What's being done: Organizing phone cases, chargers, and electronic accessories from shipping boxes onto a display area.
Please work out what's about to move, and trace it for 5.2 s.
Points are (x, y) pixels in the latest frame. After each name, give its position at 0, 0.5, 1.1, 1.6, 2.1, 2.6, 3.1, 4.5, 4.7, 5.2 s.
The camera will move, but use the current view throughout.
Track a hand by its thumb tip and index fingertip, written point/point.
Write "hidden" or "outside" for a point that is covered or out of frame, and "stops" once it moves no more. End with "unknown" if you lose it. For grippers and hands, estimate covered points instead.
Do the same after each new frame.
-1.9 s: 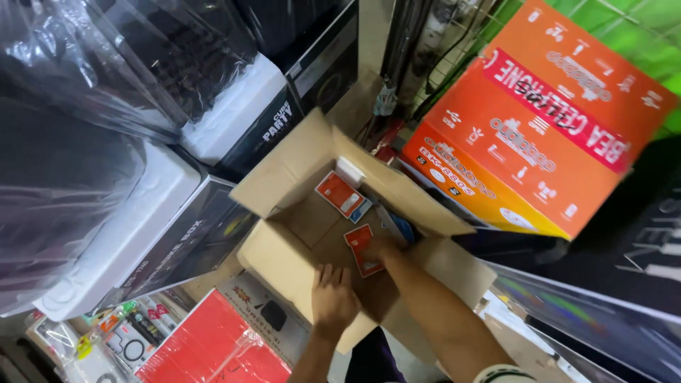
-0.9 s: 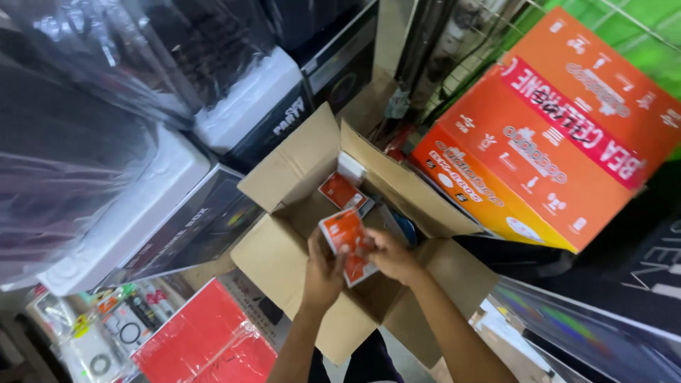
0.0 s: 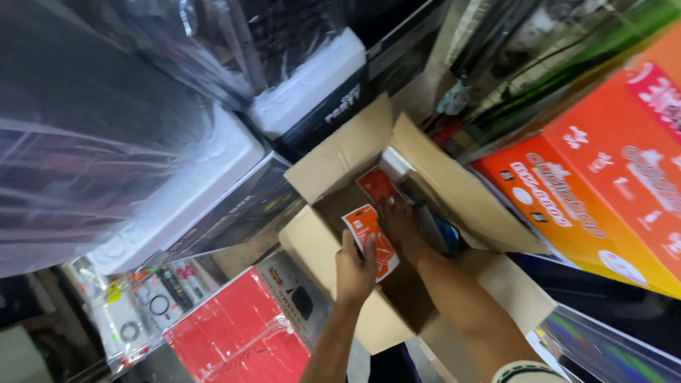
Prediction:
orange earphone packs: (371, 240) (371, 237) (376, 240) (286, 334) outside outside outside (94, 286) (97, 263) (129, 227)
orange accessory pack with white border: (379, 189) (372, 205) (352, 260) (311, 371) outside outside outside (125, 219) (124, 216) (122, 214)
left hand: (372, 235)/(365, 235) (373, 230)/(366, 232) (375, 232)/(372, 229) (282, 326)/(286, 301) outside outside outside (101, 293)/(97, 283) (112, 270)/(103, 261) (157, 230)/(142, 217)
right hand: (376, 222)/(379, 197) (385, 218)/(390, 211) (390, 221)/(390, 219) (347, 336)/(357, 304) outside outside outside (171, 238)/(166, 220) (172, 246)/(167, 226) (166, 248)/(159, 226)

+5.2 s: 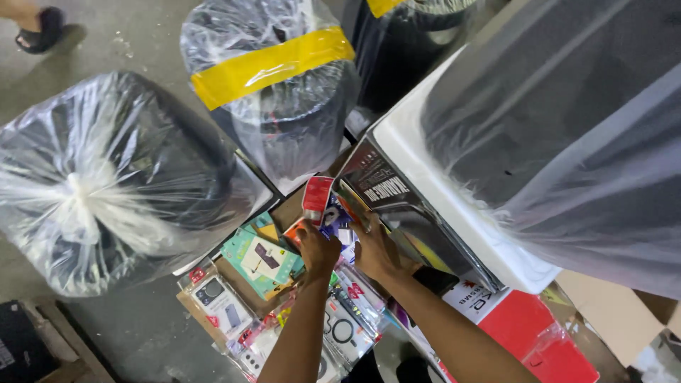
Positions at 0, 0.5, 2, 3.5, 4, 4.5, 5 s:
orange earphone packs: (297, 231) (294, 226) (312, 233) (312, 233) hidden hidden hidden
orange accessory pack with white border: (351, 209) (351, 211) (442, 281) hidden hidden hidden hidden
phone case in clear plastic sleeve: (569, 220) (569, 220) (569, 220) (569, 220) (560, 212) (582, 226) (633, 229)
left hand: (326, 233)/(305, 220) (317, 233)/(301, 226) (500, 375)/(499, 368) (635, 308)/(639, 302) (662, 248)/(670, 241) (657, 238)/(649, 226) (651, 230)/(636, 229)
right hand: (360, 249)/(351, 225) (360, 251)/(347, 238) (627, 363)/(618, 350) (603, 273)/(594, 263) (555, 236)/(559, 218) (583, 231)/(571, 221) (630, 219)/(614, 225)

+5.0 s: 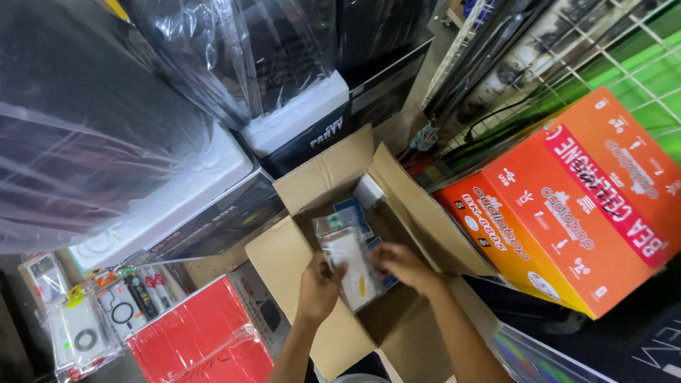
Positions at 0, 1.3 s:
phone case in clear plastic sleeve: (349, 262) (338, 253)
left hand: (346, 264)/(341, 261) (327, 253)/(321, 251)
right hand: (373, 254)/(370, 258) (376, 251)/(375, 244)

